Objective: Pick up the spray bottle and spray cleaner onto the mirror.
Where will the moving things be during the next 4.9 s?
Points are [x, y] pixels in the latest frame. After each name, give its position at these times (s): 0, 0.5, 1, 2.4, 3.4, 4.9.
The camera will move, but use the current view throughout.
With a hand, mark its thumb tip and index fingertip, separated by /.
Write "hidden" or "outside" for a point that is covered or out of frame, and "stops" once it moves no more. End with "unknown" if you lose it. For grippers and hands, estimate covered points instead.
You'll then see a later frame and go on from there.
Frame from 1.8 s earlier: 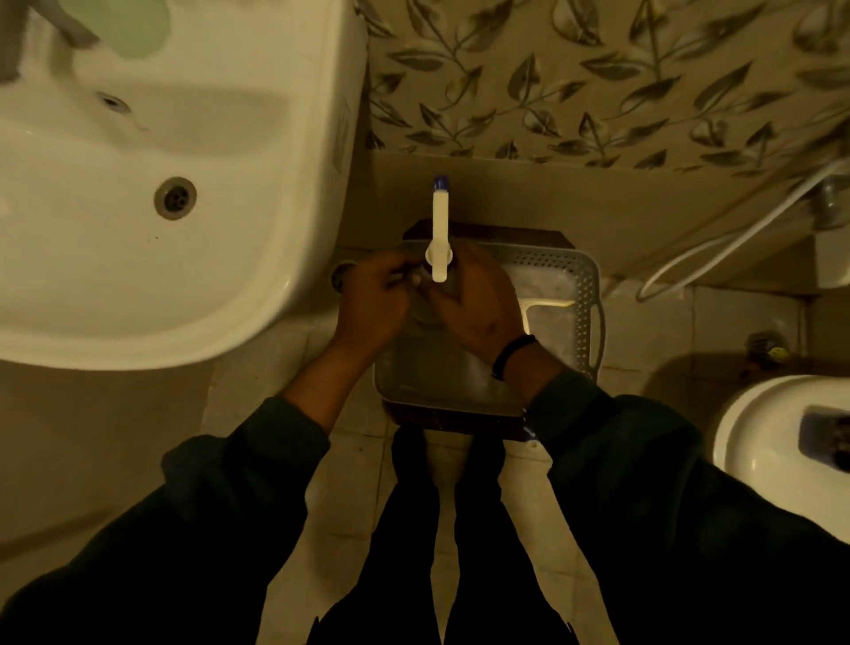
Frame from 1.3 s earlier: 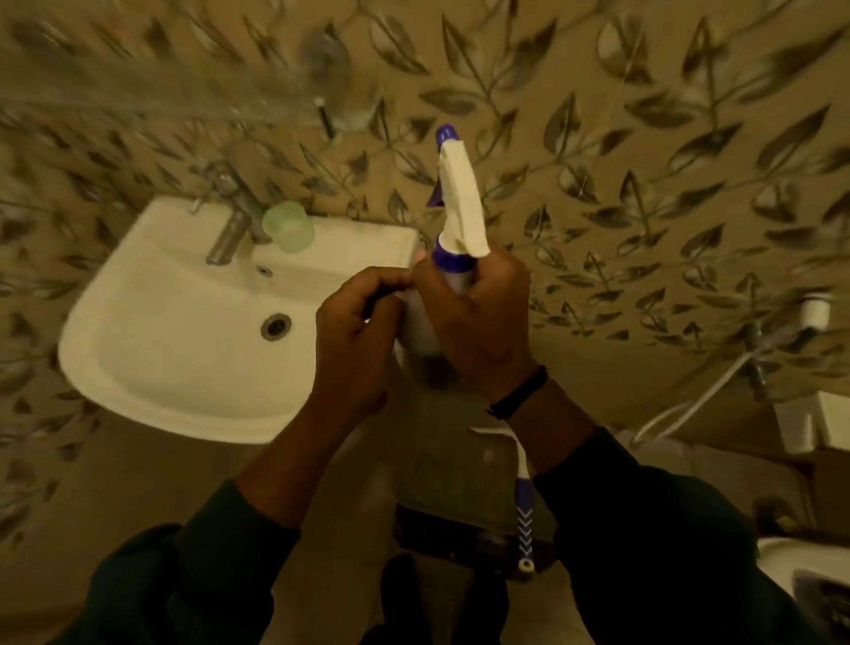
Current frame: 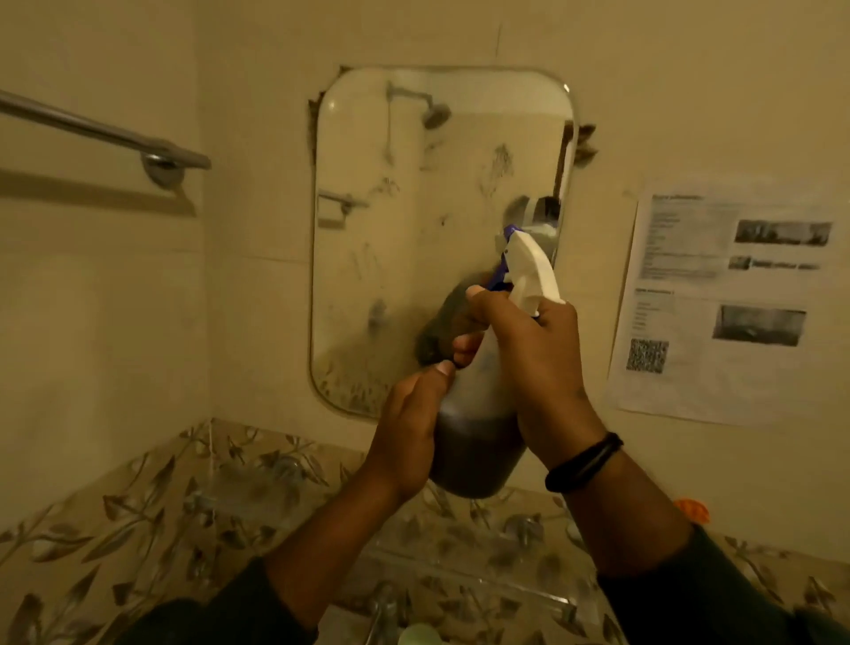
translucent spray bottle with white and blue trigger: [491, 379] [398, 315] [358, 281] [421, 266] [478, 339] [352, 409]
left hand: [443, 365]/[480, 379] [345, 247]/[355, 238] [302, 204]/[297, 161] [305, 206]/[298, 163] [304, 207]/[299, 164] [307, 245]/[310, 201]
right hand: [475, 289]/[490, 266] [391, 219]/[400, 216] [343, 191]/[341, 192] [418, 161]/[414, 190] [486, 241]/[476, 269] [333, 322]/[340, 349]

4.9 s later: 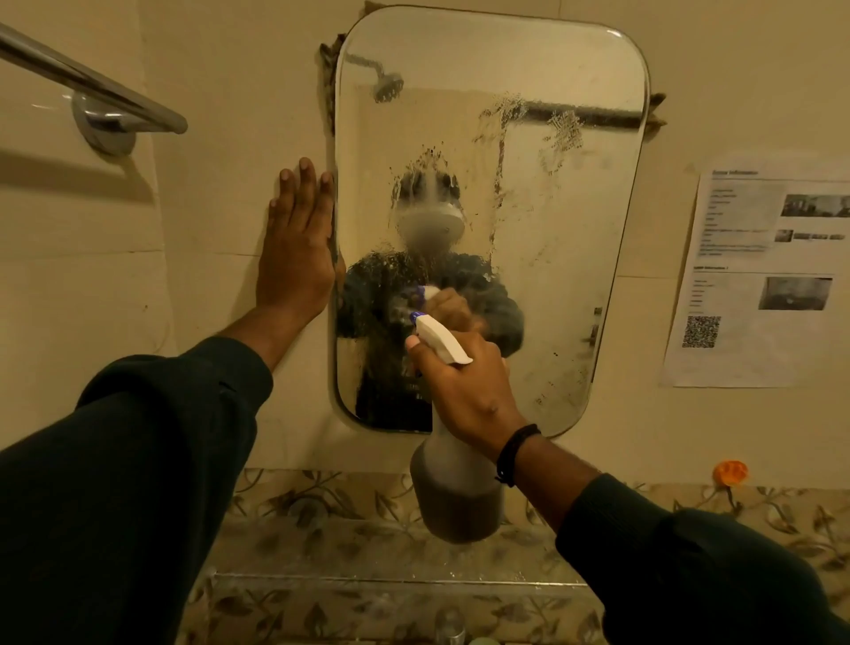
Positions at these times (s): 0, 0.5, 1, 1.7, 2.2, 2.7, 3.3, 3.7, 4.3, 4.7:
translucent spray bottle with white and blue trigger: [454, 436] [461, 511] [492, 551] [562, 544] [601, 507] [597, 415] [542, 335] [543, 300] [574, 347] [540, 441]
left hand: [330, 234]/[324, 177] [332, 260]/[324, 216] [323, 261]/[320, 211] [322, 259]/[319, 209] [319, 258]/[320, 207] [317, 267]/[318, 214] [322, 258]/[314, 212] [336, 272]/[319, 218] [324, 268]/[319, 218] [329, 269]/[319, 216]
right hand: [413, 332]/[414, 363] [415, 406]/[420, 442] [459, 446]/[468, 477] [551, 439]/[550, 460] [604, 398]/[599, 413] [597, 304]/[581, 324] [548, 207]/[523, 242] [567, 166]/[548, 213] [593, 219]/[590, 256] [523, 320]/[511, 344]

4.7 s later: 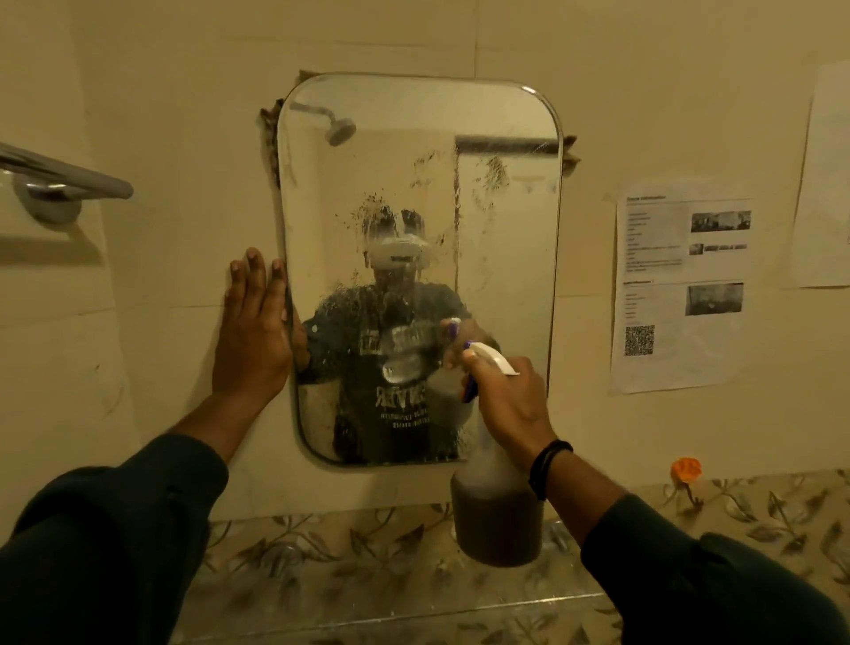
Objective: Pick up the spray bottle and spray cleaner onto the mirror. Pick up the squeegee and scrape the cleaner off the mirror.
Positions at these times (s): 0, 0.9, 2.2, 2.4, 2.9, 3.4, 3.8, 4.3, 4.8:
translucent spray bottle with white and blue trigger: [495, 461] [520, 542] [555, 473] [651, 506] outside outside outside outside outside
left hand: [285, 313]/[271, 264] [274, 309]/[272, 260] [455, 391]/[428, 332] [583, 478]/[565, 413] outside outside outside outside outside
right hand: [470, 348]/[462, 371] [524, 430]/[512, 454] [539, 357]/[524, 378] [626, 374]/[607, 401] outside outside outside outside outside

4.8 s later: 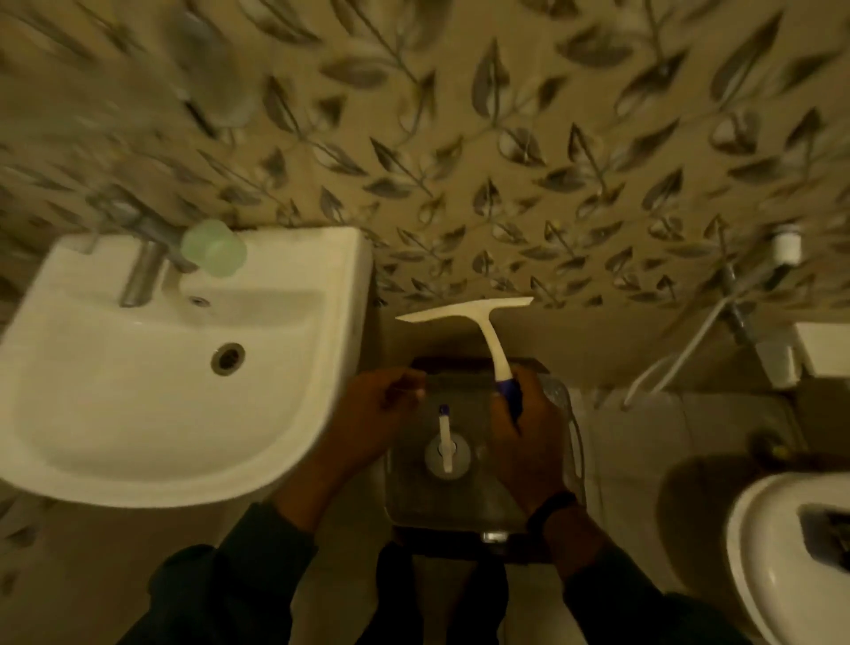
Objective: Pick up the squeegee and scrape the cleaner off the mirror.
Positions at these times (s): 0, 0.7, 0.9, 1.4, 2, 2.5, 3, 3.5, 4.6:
white squeegee with blue handle: [502, 366] outside outside hidden hidden hidden hidden hidden hidden
left hand: [418, 392]/[425, 376] outside outside unknown
right hand: [496, 391]/[495, 384] outside outside unknown

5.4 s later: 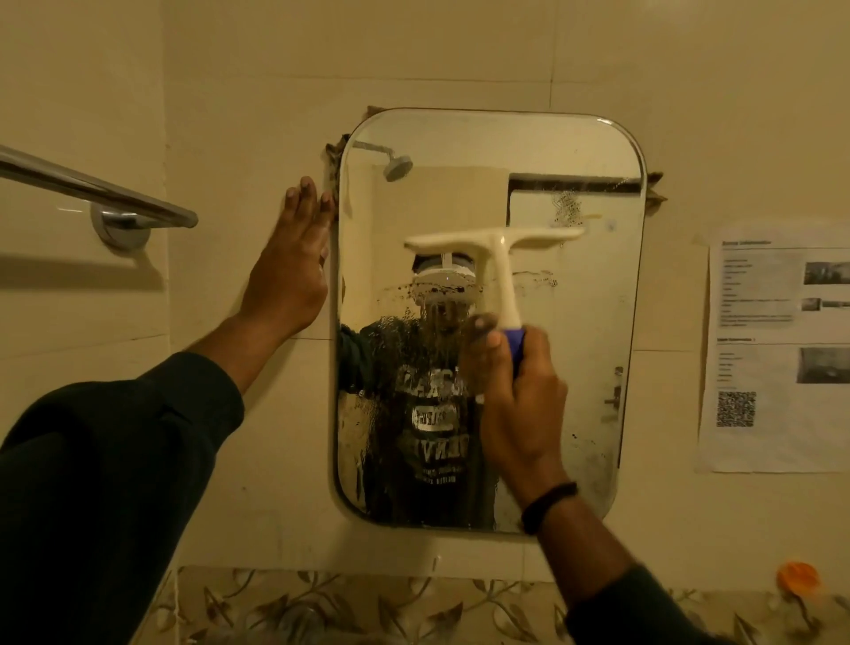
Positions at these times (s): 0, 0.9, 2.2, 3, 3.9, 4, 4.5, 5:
white squeegee with blue handle: [507, 301] [574, 289] [508, 426] [520, 395] [483, 352] [486, 342] [496, 430] [469, 453]
right hand: [494, 335]/[491, 336] [554, 317]/[549, 327] [499, 470]/[495, 466] [509, 434]/[510, 425] [474, 392]/[476, 394] [477, 382]/[481, 383] [487, 473]/[481, 478] [461, 506]/[463, 508]

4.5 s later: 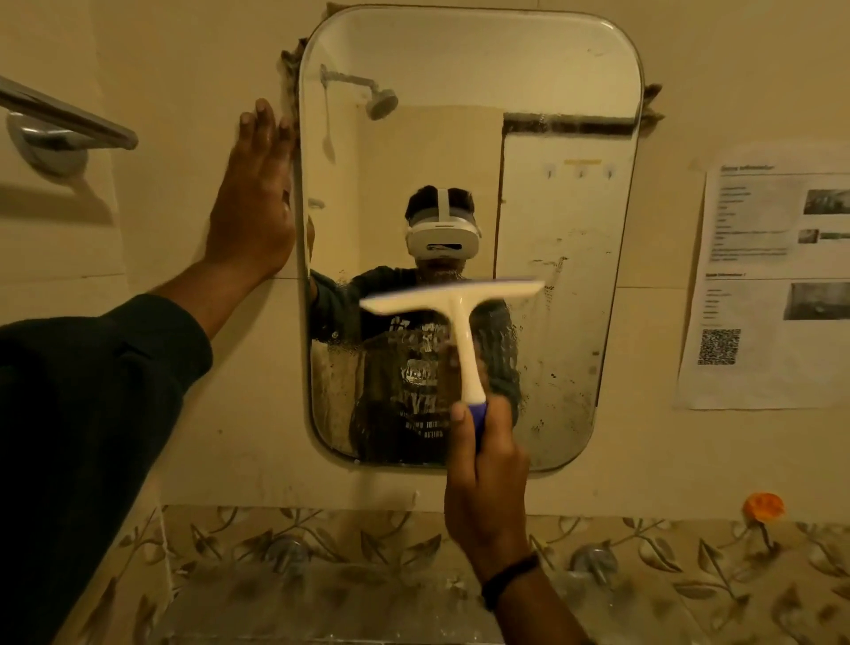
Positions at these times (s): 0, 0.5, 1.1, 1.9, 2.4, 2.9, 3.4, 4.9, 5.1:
white squeegee with blue handle: [469, 366] [443, 391] [405, 375] [436, 368] [477, 259] [491, 361] [515, 348] [494, 382] [514, 358]
right hand: [457, 408]/[452, 414] [433, 442]/[436, 444] [401, 425]/[409, 429] [431, 410]/[439, 405] [465, 297]/[475, 297] [478, 401]/[476, 402] [503, 386]/[504, 384] [483, 420]/[486, 416] [502, 393]/[496, 400]

